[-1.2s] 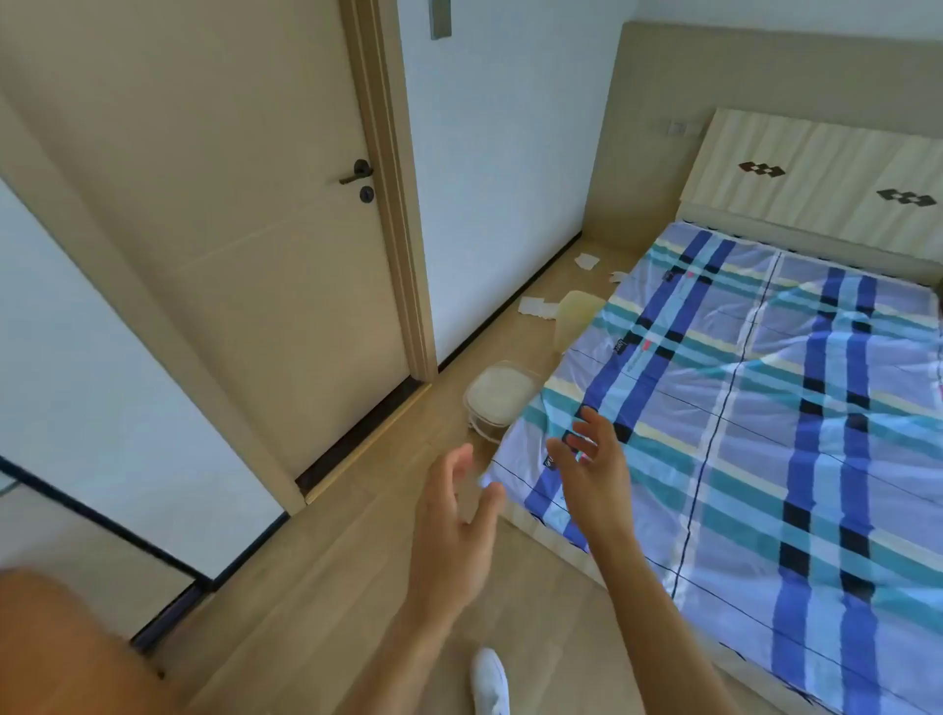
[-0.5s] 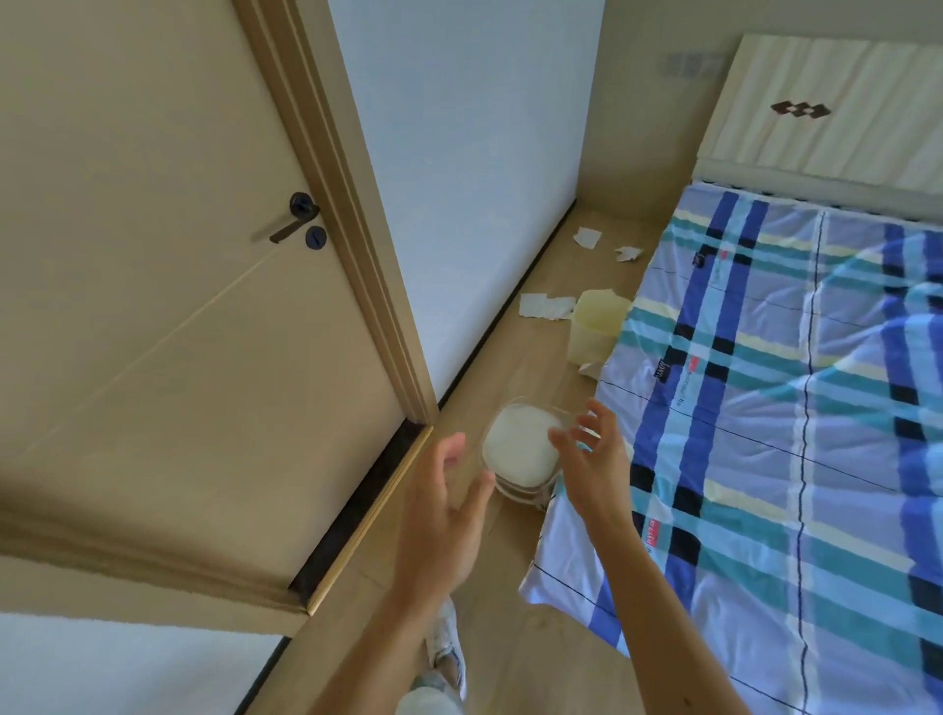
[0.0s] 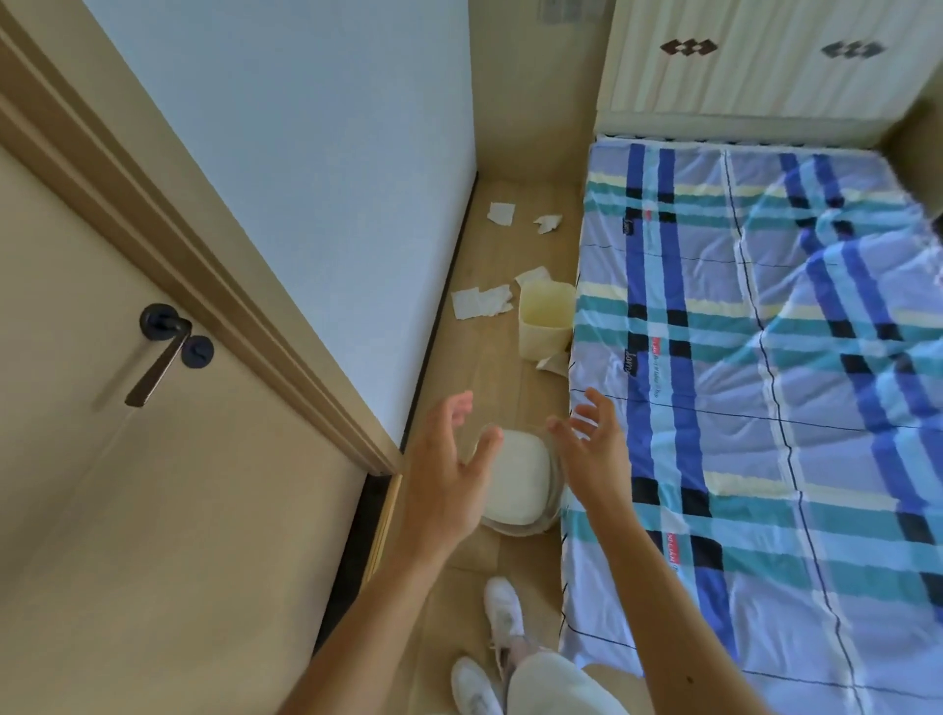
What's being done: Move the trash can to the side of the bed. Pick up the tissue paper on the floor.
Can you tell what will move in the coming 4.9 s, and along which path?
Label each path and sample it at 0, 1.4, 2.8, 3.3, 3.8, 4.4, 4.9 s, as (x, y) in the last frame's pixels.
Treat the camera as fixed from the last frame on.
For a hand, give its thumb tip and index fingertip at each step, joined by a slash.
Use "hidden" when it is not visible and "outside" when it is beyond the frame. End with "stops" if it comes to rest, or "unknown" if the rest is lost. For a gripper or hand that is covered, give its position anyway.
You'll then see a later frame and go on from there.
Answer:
crumpled white tissue: (554, 363) (554, 363) (554, 363) (555, 365) (555, 368) (510, 317) (531, 246)
left hand: (497, 425)/(475, 393) (510, 143)/(506, 138) (517, 277)/(515, 271) (519, 296)/(518, 289) (513, 304)/(510, 299) (505, 277)/(501, 272) (498, 246)/(492, 243)
right hand: (550, 417)/(587, 389) (547, 160)/(564, 164) (536, 350)/(542, 355) unknown

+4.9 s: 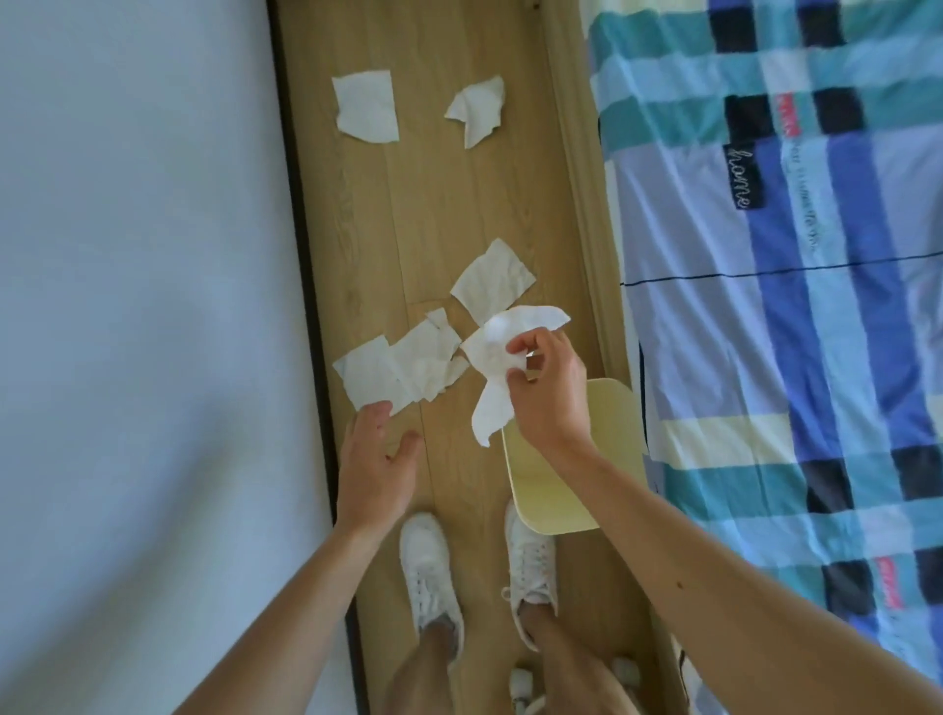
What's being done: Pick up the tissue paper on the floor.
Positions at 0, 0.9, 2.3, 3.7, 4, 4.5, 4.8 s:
crumpled white tissue: (504, 354) (477, 287) (455, 135) (471, 125) (444, 71) hidden hidden
overlapping white tissues: (399, 364) (400, 363) (356, 169) (385, 120) (404, 66) outside outside
flat square white tissue: (365, 106) (365, 106) (365, 106) (331, 147) hidden hidden hidden
left hand: (415, 428)/(393, 397) (432, 359)/(375, 359) (345, 189)/(353, 189) (375, 116)/(365, 113) (397, 69)/(392, 79) outside outside
right hand: (522, 375)/(510, 352) (486, 296)/(482, 266) (469, 149)/(472, 105) (480, 124)/(486, 117) (439, 75)/(451, 76) outside outside

